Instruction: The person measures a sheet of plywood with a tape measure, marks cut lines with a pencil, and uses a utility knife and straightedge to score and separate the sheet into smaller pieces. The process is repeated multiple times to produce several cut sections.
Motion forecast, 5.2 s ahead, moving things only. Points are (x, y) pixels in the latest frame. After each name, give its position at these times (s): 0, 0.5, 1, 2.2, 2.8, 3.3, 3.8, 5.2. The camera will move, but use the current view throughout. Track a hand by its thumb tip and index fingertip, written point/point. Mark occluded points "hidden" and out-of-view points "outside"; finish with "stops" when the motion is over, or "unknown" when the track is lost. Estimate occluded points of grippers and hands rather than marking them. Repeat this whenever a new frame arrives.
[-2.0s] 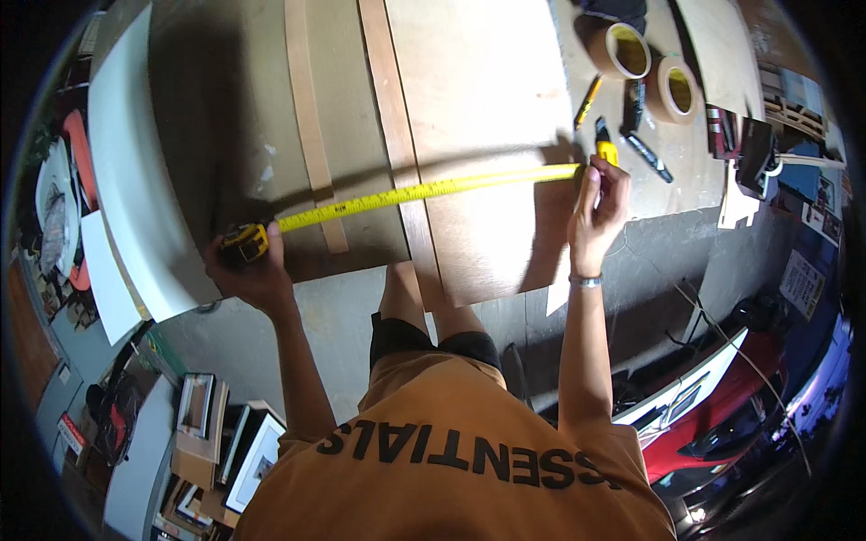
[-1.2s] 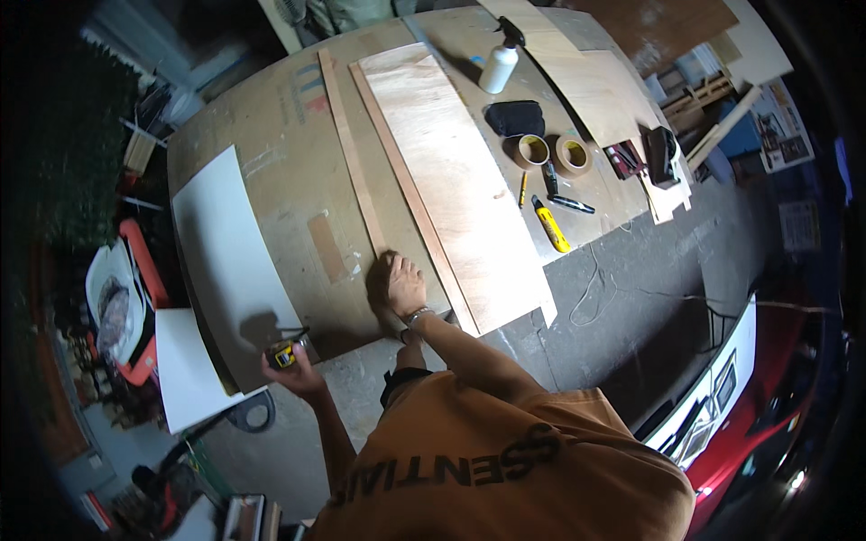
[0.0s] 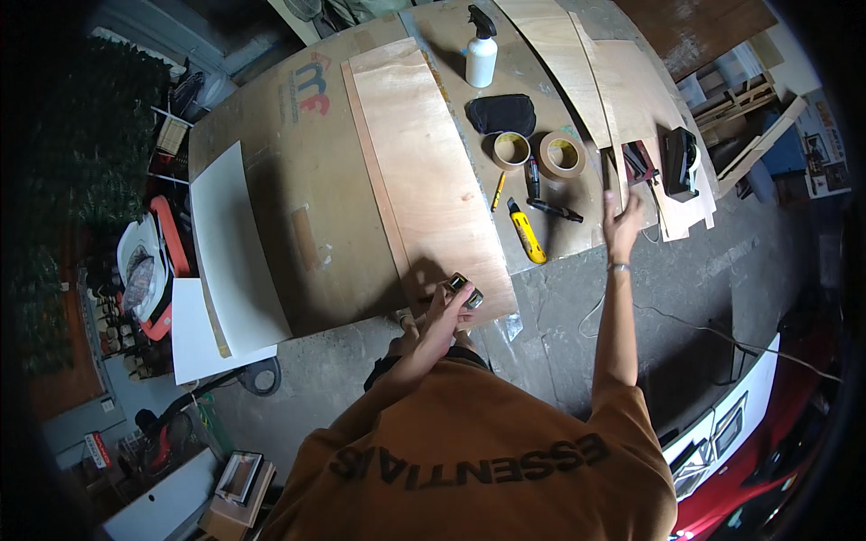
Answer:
yellow and black tape measure: (464, 291) (582, 218) (592, 157) stops
pale plywood sheet: (430, 176) (430, 176) (425, 184) (427, 167) (317, 136) (336, 258) (343, 272) (359, 270)
yellow pencil: (498, 191) (498, 191) (498, 191) (498, 191) (498, 191) (498, 191) (498, 191) (623, 185)
left hand: (468, 288)/(462, 284) (453, 313)/(458, 319) (455, 331)/(461, 331) (386, 329)/(398, 334) (220, 165)/(223, 188) (279, 232)/(267, 240) (310, 244)/(301, 247) (354, 228)/(343, 228)
right hand: (607, 194)/(627, 187) (574, 222)/(586, 208) (567, 204)/(570, 214) (469, 178)/(478, 179) (316, 262)/(320, 266) unknown

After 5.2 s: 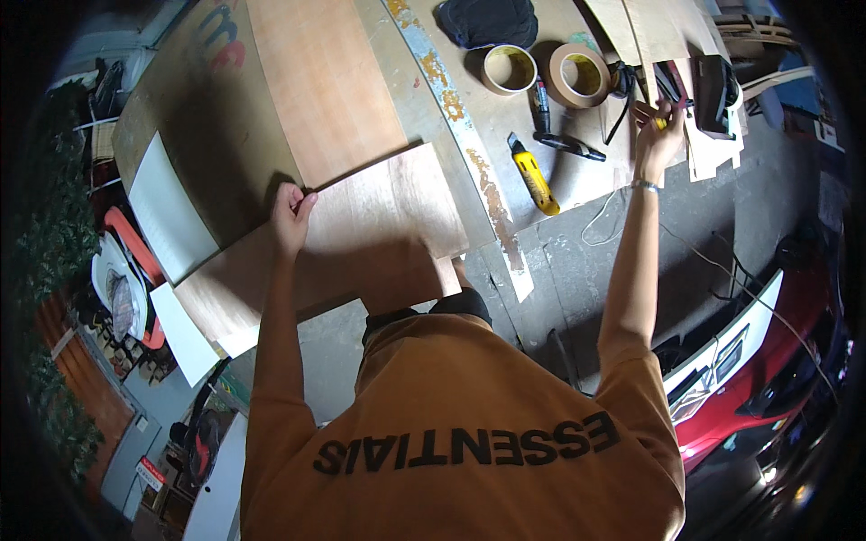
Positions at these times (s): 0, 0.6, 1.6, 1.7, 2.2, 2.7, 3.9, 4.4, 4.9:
yellow and black tape measure: (621, 78) (645, 79) (283, 311) (285, 302) (279, 294) (214, 268) (214, 273) stops
yellow pencil: (659, 122) (654, 89) (363, 295) (359, 292) (361, 284) (492, 149) (428, 176) stops
left hand: (314, 193)/(300, 198) (294, 236)/(293, 235) (291, 315)/(285, 292) (292, 316)/(284, 292) (307, 301)/(284, 288) (236, 253)/(201, 271) (235, 254)/(212, 267) stops
right hand: (652, 100)/(654, 100) (649, 70)/(662, 84) (315, 320)/(294, 302) (310, 307)/(296, 289) (321, 302)/(306, 285) (476, 141)/(476, 135) (398, 172)/(389, 177) (394, 179)/(390, 182) (393, 179)/(392, 186)

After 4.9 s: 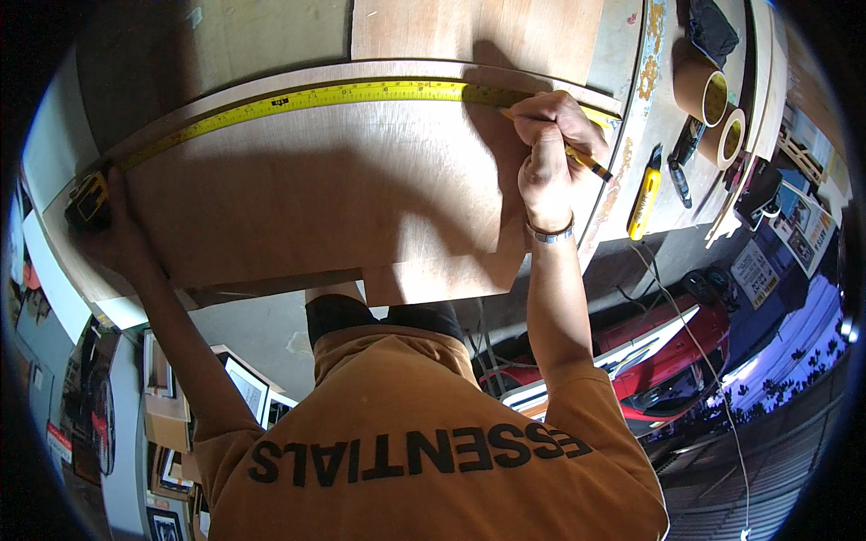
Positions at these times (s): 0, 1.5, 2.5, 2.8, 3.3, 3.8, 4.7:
yellow and black tape measure: (88, 202) (85, 214) (118, 254) (117, 256) (116, 253) (117, 252) (76, 240)
yellow pencil: (564, 146) (622, 168) (522, 235) (520, 234) (520, 231) (522, 231) (712, 313)
left hand: (122, 169)/(89, 189) (118, 163)/(86, 183) (143, 228)/(111, 247) (141, 231)/(111, 246) (142, 230)/(109, 250) (143, 227)/(111, 246) (90, 214)/(76, 235)
right hand: (532, 119)/(514, 124) (628, 138)/(604, 113) (503, 220)/(492, 218) (499, 217)/(489, 218) (501, 216)/(489, 215) (505, 216)/(492, 217) (706, 321)/(685, 309)

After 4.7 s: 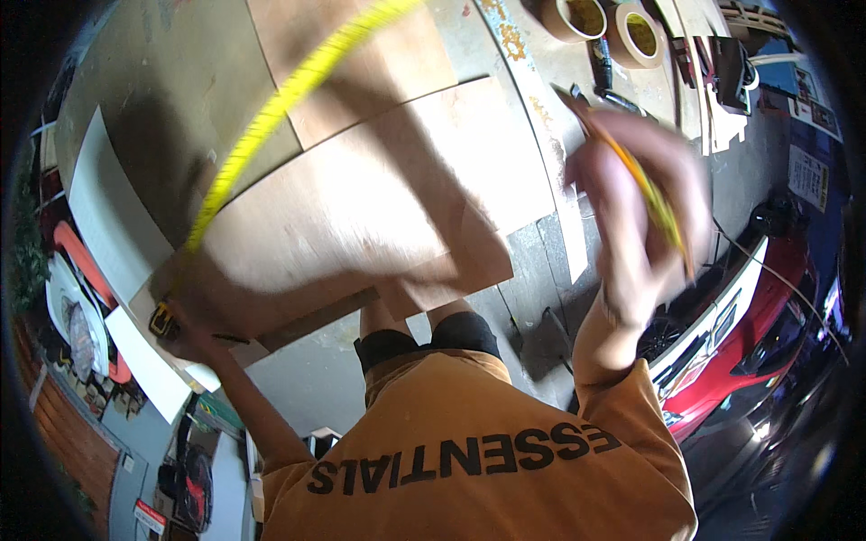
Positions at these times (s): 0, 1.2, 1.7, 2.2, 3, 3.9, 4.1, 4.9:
yellow and black tape measure: (165, 321) (146, 154) stops
yellow pencil: (636, 176) (571, 56) stops
yellow utility knife: (579, 100) (578, 232) (469, 340) (464, 339) (458, 327) (460, 326) (466, 323) (460, 166)
paint-chipped metal straightedge: (533, 95) (534, 79) (392, 103) (373, 130) (371, 131) (370, 132) (366, 135) (367, 91)
left hand: (174, 299)/(164, 318) (238, 178)/(220, 158) (286, 167)/(255, 142) (409, 218)/(374, 123) stops
right hand: (597, 178)/(580, 184) (570, 240)/(587, 231) (457, 332)/(478, 324) (458, 333)/(473, 320) (448, 323)/(466, 301) (450, 320)/(466, 303) (457, 322)/(477, 303) (445, 182)/(460, 146)

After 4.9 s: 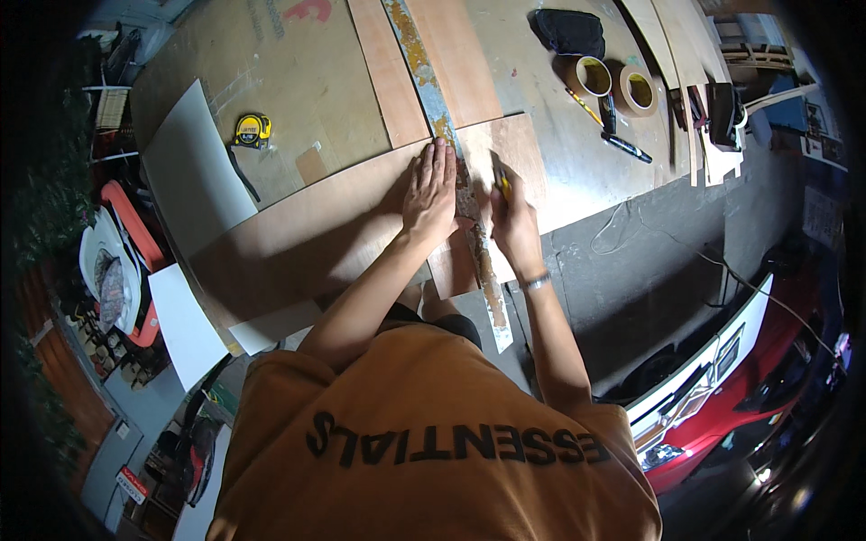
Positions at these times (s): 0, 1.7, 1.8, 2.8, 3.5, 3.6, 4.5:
yellow utility knife: (503, 183) (496, 189) (490, 170) (496, 253) (465, 147) (468, 161) (486, 263)
paint-chipped metal straightedge: (440, 122) (457, 149) (456, 149) (458, 147) (457, 138) (454, 139) (444, 128)
left hand: (463, 223)/(447, 148) (466, 225)/(449, 150) (470, 224)/(452, 154) (471, 226)/(451, 151) (476, 224)/(453, 151) (472, 223)/(452, 150) (374, 158)/(366, 146)
right hand: (493, 192)/(505, 168) (498, 212)/(501, 187) (488, 182)/(491, 159) (498, 262)/(499, 237) (464, 150)/(468, 135) (465, 163)/(470, 150) (471, 265)/(497, 257)

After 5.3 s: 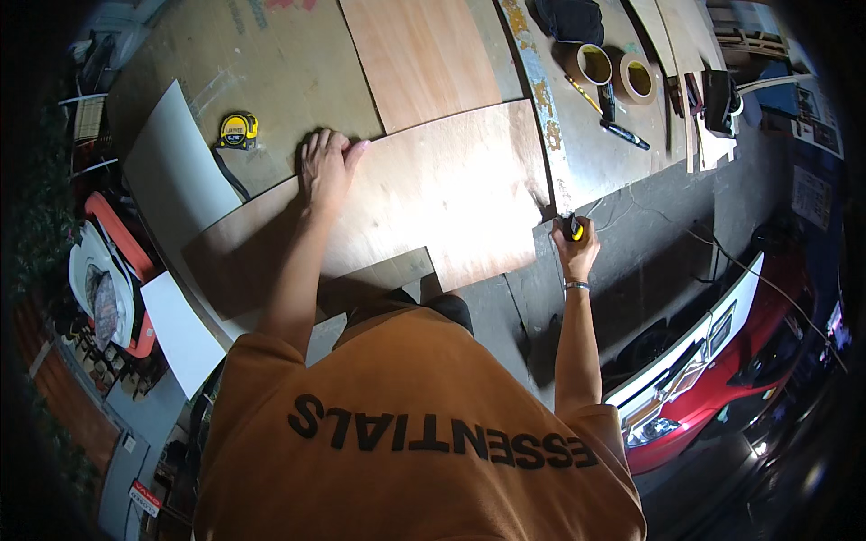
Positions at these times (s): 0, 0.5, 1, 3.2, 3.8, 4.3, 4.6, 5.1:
yellow utility knife: (572, 229) (594, 219) (528, 174) (513, 240) (488, 119) (487, 119) (503, 190) (517, 145)
paint-chipped metal straightedge: (544, 101) (545, 136) stops
left hand: (365, 143)/(344, 149) (435, 164)/(416, 145) (466, 181)/(457, 148) (465, 167)/(454, 135) (471, 170)/(457, 151) (470, 170)/(460, 141) (466, 165)/(456, 133) (469, 168)/(458, 134)
right hand: (553, 223)/(574, 221) (586, 225)/(581, 215) (520, 172)/(524, 158) (514, 248)/(522, 252) (485, 124)/(494, 134) (485, 125)/(496, 132) (507, 195)/(512, 200) (513, 162)/(523, 169)

